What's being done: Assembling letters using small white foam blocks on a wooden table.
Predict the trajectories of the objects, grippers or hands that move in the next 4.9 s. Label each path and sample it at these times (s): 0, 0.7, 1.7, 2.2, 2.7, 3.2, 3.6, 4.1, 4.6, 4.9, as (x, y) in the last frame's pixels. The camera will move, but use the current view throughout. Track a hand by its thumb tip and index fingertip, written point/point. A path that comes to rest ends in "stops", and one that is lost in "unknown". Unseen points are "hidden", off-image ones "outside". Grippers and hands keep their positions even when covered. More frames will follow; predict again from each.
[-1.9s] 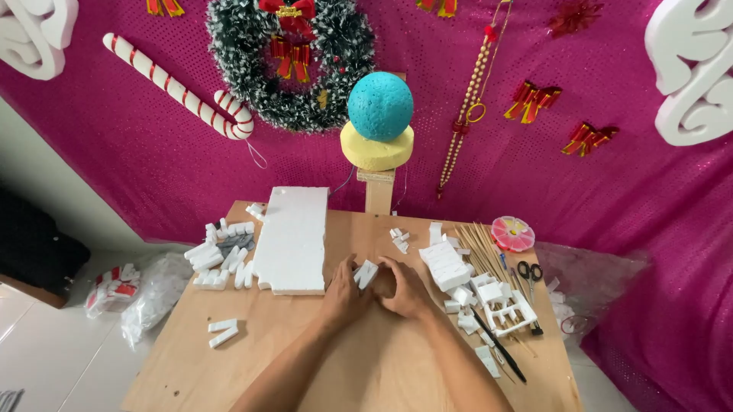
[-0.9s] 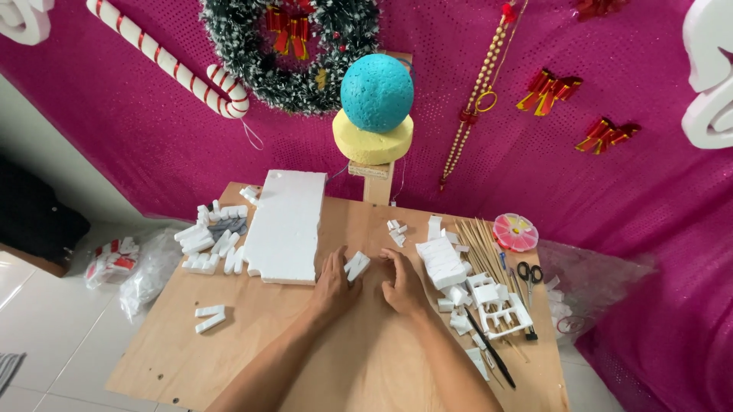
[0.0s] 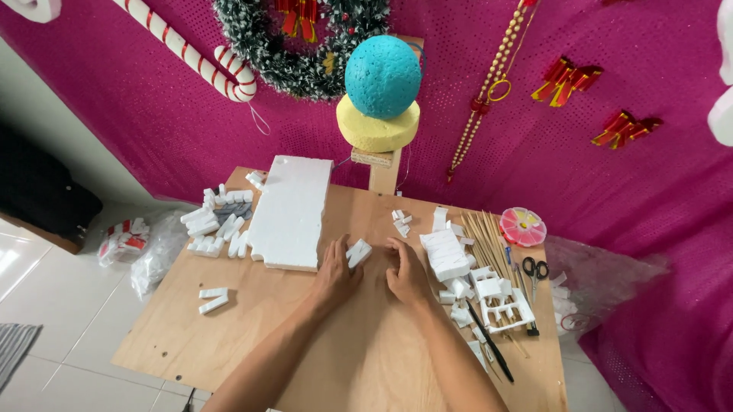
white foam letter N: (359, 253) (360, 250) (354, 244) (356, 293) (359, 294) (354, 289) (353, 285) (352, 285) (364, 277) (361, 265)
small white foam offcut: hidden hidden hidden hidden hidden (404, 282) (412, 275) (431, 276) stops
left hand: (360, 265)/(347, 236) (360, 263)/(351, 237) (357, 255)/(345, 232) (351, 306)/(347, 291) (356, 306)/(351, 289) (352, 298)/(346, 276) (348, 288)/(344, 281) (349, 288)/(343, 288) (355, 289)/(351, 275) (362, 279)/(356, 252)
right hand: (395, 271)/(388, 240) (392, 276)/(384, 240) (396, 269)/(391, 235) (382, 287)/(376, 281) (374, 290)/(375, 285) (390, 281)/(394, 274) (402, 282)/(403, 261) (356, 304)/(359, 275) (362, 294)/(375, 266) (363, 277)/(377, 254)

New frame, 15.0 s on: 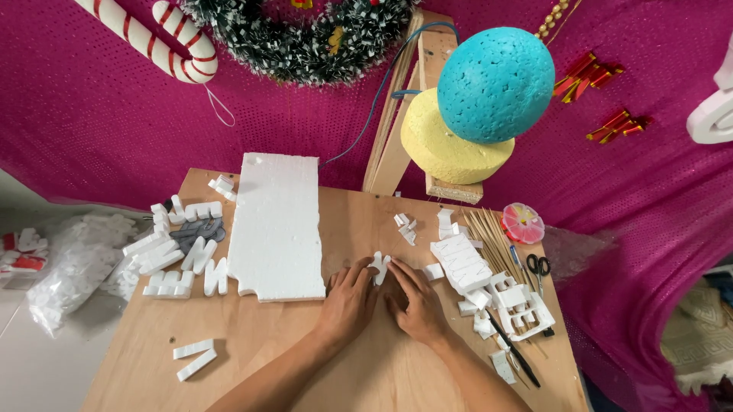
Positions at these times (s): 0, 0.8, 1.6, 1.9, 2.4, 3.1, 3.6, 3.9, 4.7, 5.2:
white foam letter N: (379, 268) (380, 269) (377, 280) (381, 298) (380, 301) (380, 301) (383, 295) (384, 294) (386, 294) (391, 294)
left hand: (374, 287)/(375, 275) (373, 289)/(375, 278) (380, 298)/(374, 283) (379, 295)/(374, 288) (368, 301)/(371, 287) (388, 306)/(385, 291) (386, 301)/(385, 283) (383, 294)/(384, 283) (379, 290)/(387, 284) (377, 291)/(392, 286)
right hand: (388, 294)/(388, 262) (387, 294)/(388, 264) (391, 294)/(386, 273) (392, 295)/(388, 291) (378, 317)/(382, 293) (387, 306)/(390, 291) (398, 302)/(396, 285) (395, 304)/(397, 283) (392, 306)/(394, 283) (399, 300)/(398, 279)

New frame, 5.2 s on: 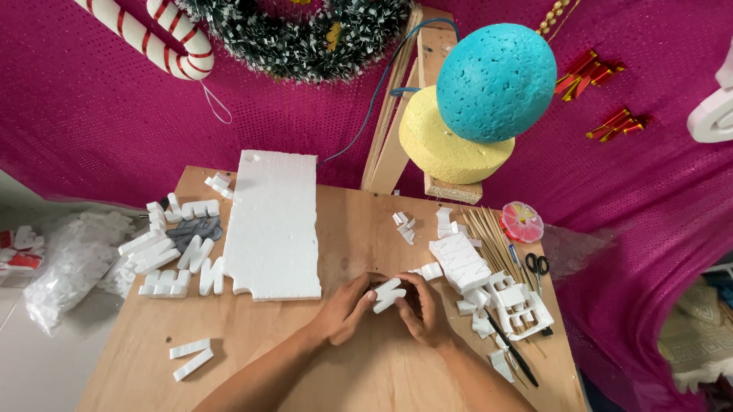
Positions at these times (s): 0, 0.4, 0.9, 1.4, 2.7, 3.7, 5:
white foam letter N: (388, 294) (389, 299) (389, 299) (389, 298) (392, 299) (393, 269) (393, 271)
left hand: (374, 291)/(390, 285) (379, 294)/(390, 286) (378, 294)/(388, 287) (378, 297)/(387, 282) (389, 312)/(388, 286) (366, 294)/(367, 272) (365, 296)/(370, 274)
right hand: (397, 299)/(396, 279) (399, 298)/(396, 280) (398, 299)/(396, 281) (400, 298)/(393, 278) (403, 306)/(395, 288) (388, 280)/(401, 260) (391, 283)/(400, 263)

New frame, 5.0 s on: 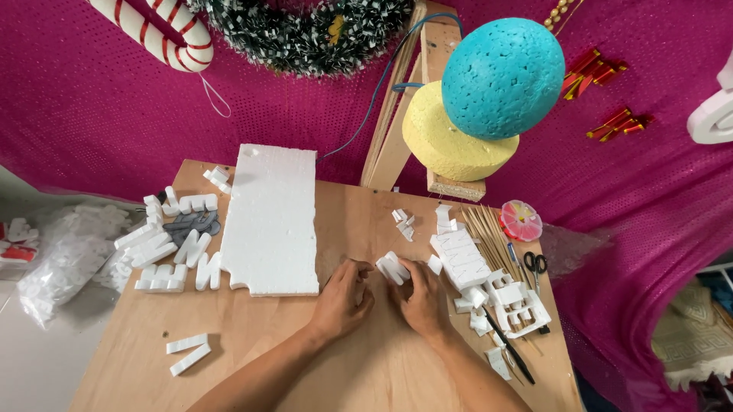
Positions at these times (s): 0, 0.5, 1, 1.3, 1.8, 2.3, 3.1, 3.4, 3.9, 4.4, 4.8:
white foam letter N: (393, 268) (396, 275) (400, 288) (398, 292) (398, 296) (399, 296) (398, 292) (398, 289) (398, 290) (404, 280) (396, 267)
left hand: (364, 293)/(370, 271) (365, 292)/(371, 272) (379, 293)/(377, 290) (385, 300)/(380, 283) (386, 300)/(379, 289) (384, 301)/(380, 291) (381, 299)/(380, 286) (380, 303)/(381, 280) (380, 304)/(382, 283) (376, 299)/(377, 280) (381, 316)/(379, 312)
right hand: (390, 280)/(399, 261) (396, 287)/(400, 268) (403, 297)/(402, 280) (403, 303)/(399, 285) (403, 304)/(396, 286) (405, 303)/(396, 287) (402, 301)/(397, 283) (400, 301)/(399, 282) (401, 302)/(399, 281) (404, 291)/(407, 272) (395, 280)/(404, 261)

